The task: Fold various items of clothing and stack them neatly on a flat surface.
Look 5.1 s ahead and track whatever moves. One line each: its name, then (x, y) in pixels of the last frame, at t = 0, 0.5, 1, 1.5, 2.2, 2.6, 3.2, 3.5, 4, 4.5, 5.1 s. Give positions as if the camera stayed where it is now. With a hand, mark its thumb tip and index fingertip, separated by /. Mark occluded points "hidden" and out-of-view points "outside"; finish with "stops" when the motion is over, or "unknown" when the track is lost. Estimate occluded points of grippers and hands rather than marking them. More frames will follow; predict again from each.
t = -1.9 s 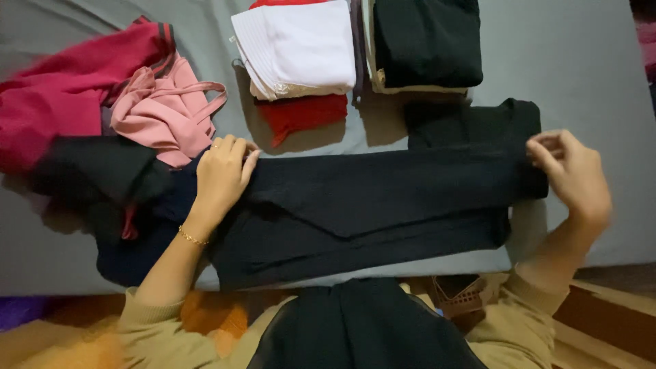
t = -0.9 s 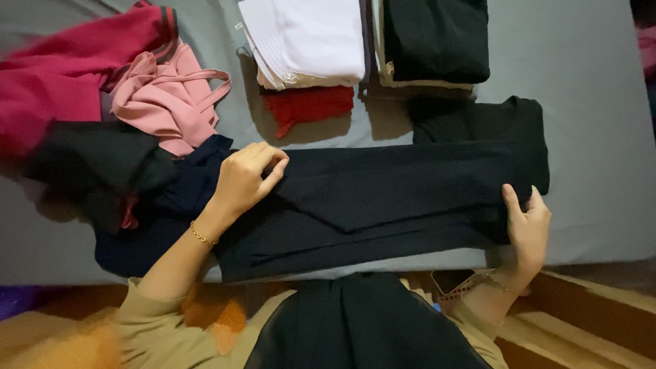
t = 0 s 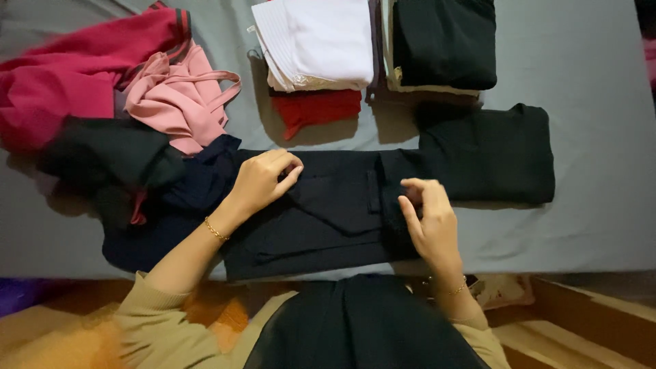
black high-neck shirt: (343, 210) (339, 212) (338, 211) (338, 211) (339, 211) (334, 211) (337, 209) (351, 209) (378, 206) (325, 206) (326, 207)
left hand: (299, 170)/(294, 169) (300, 172)/(296, 170) (300, 172)/(295, 170) (300, 173)/(296, 171) (302, 174)/(297, 172) (278, 162)/(275, 148) (259, 153)/(248, 146) (268, 156)/(257, 147) (283, 163)/(279, 155) (287, 161)/(296, 167) (285, 164)/(290, 153)
right hand: (399, 199)/(404, 185) (361, 216)/(376, 166) (410, 159)/(422, 148) (399, 159)/(410, 146) (377, 218)/(381, 172) (447, 208)/(460, 210) (425, 214)/(433, 183) (445, 217)/(442, 183) (468, 208)/(461, 171) (324, 231)/(307, 197) (308, 268)/(300, 256)

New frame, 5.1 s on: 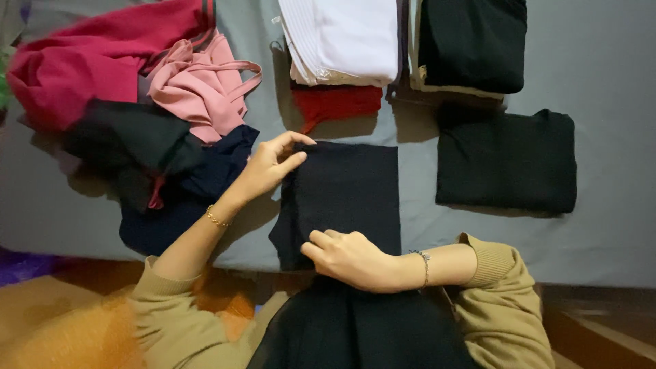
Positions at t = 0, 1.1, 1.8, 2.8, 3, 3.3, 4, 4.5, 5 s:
black high-neck shirt: (341, 203) (339, 207) (341, 206) (340, 206) (341, 205) (340, 204) (338, 203) (352, 192) (379, 198)
left hand: (303, 157)/(309, 146) (340, 204)/(352, 169) (340, 204)/(353, 169) (341, 204)/(355, 168) (341, 203)/(354, 168) (343, 196)/(356, 168) (342, 187)/(355, 163) (316, 213)/(341, 168) (311, 169)/(316, 142)
right hand: (320, 262)/(314, 250) (297, 271)/(277, 248) (300, 256)/(287, 251) (294, 259)/(297, 252) (298, 259)/(296, 248) (299, 257)/(295, 249) (298, 255)/(287, 245) (346, 205)/(347, 192) (462, 188)/(465, 173)

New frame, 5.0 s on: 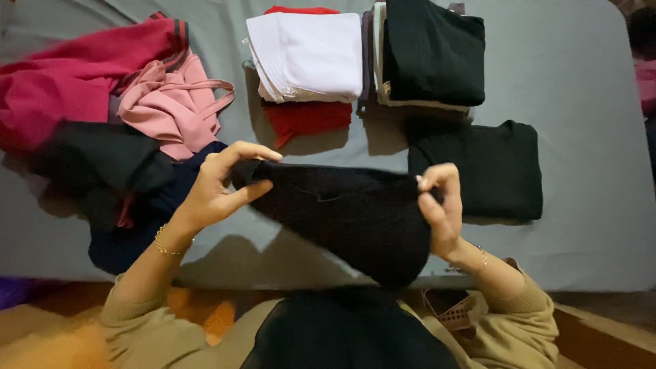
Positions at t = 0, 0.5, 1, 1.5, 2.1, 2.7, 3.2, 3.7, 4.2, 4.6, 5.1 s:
black high-neck shirt: (343, 210) (334, 212) (334, 213) (335, 215) (336, 214) (346, 215) (368, 214) (482, 175) (495, 170) (483, 171) (483, 171)
left hand: (271, 184)/(274, 158) (289, 163)/(276, 123) (332, 218)/(339, 177) (331, 218)/(339, 178) (299, 175)/(286, 155) (295, 195)/(306, 176) (337, 184)/(349, 177) (443, 152)/(436, 145) (445, 162)/(436, 139) (382, 177)/(387, 164) (331, 172)/(347, 166)
right hand: (420, 198)/(423, 184) (381, 184)/(391, 146) (342, 231)/(346, 178) (354, 215)/(361, 168) (380, 184)/(391, 171) (399, 188)/(393, 179) (423, 221)/(427, 233) (556, 147)/(539, 154) (567, 144)/(592, 125) (497, 140)/(526, 107) (453, 153)/(474, 119)

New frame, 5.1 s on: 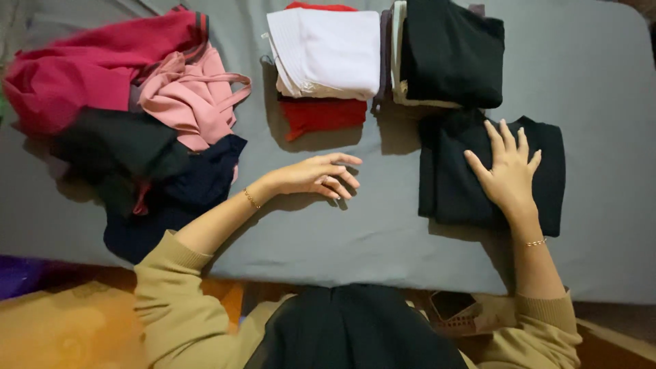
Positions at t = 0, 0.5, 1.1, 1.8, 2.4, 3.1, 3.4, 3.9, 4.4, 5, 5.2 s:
crimson sweater with striped trim: (90, 70) (90, 70) (90, 70) (106, 61) (273, 93) (344, 163) (348, 175) (334, 162) (324, 159) (335, 161) (336, 166)
dark charcoal-green garment: (121, 150) (121, 150) (121, 150) (121, 150) (176, 146) (247, 158) (235, 152) (225, 130) (180, 132) (155, 124) (155, 124)
left hand: (344, 167)/(359, 163) (342, 172)/(358, 169) (340, 182)/(353, 172) (97, 70)/(77, 61) (315, 171)/(318, 166) (342, 213)/(349, 205) (305, 139)/(292, 103) (191, 95)/(195, 71) (163, 86)/(167, 68) (327, 174)/(335, 171) (329, 174)/(338, 165)
right hand: (466, 154)/(489, 121) (464, 156)/(483, 126) (347, 233)/(337, 194) (348, 234)/(338, 194) (368, 213)/(379, 171) (370, 205)/(371, 195) (366, 225)/(367, 217) (354, 224)/(373, 164) (362, 201)/(365, 170) (356, 233)/(356, 199) (335, 299)/(329, 259)

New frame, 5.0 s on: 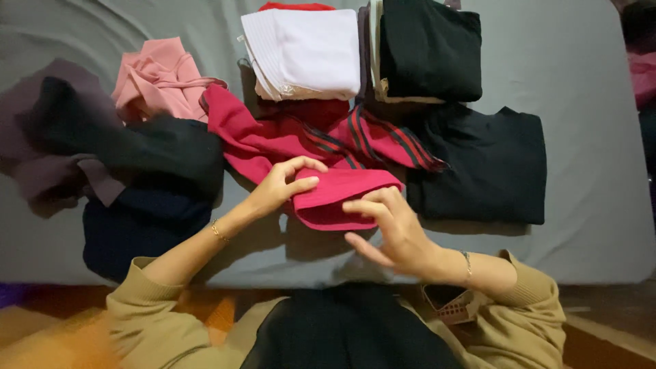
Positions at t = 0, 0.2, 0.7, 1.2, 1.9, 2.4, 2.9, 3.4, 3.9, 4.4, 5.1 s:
crimson sweater with striped trim: (323, 166) (324, 170) (324, 169) (325, 172) (312, 168) stops
left hand: (316, 180)/(323, 176) (318, 179)/(326, 169) (319, 180)/(326, 167) (316, 179)/(326, 167) (288, 159)/(291, 141) (288, 157)/(292, 165) (289, 189)/(309, 167) (317, 182)/(321, 176) (316, 183)/(322, 175) (317, 182)/(321, 173) (316, 180)/(321, 168)
right hand: (348, 240)/(347, 206) (331, 313)/(323, 272) (308, 320)/(304, 289) (300, 323)/(355, 337) (337, 213)/(334, 176) (379, 137)/(371, 109) (337, 203)/(335, 156) (373, 326)/(399, 329) (380, 332)/(424, 339) (404, 331)/(427, 319) (354, 332)/(358, 328)

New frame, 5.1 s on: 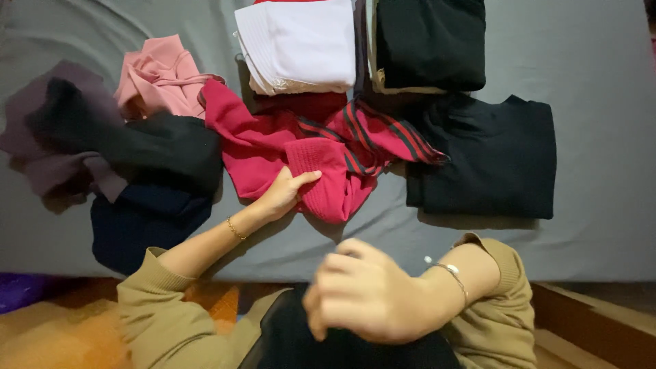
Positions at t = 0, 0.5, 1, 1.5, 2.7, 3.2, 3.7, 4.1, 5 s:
crimson sweater with striped trim: (311, 154) (312, 153) (312, 152) (304, 151) (301, 119) (387, 131) (400, 159) (389, 163) (363, 157)
left hand: (316, 171)/(322, 159) (318, 171)/(324, 160) (318, 172)/(325, 159) (318, 192)/(327, 179) (84, 78)/(72, 95) (246, 181)/(259, 173) (299, 217)/(310, 203) (301, 205)/(311, 199) (298, 199)/(303, 180)
right hand: (339, 324)/(340, 320) (372, 334)/(385, 335) (375, 323)/(385, 329) (326, 209)/(315, 165) (522, 106)/(518, 90) unknown

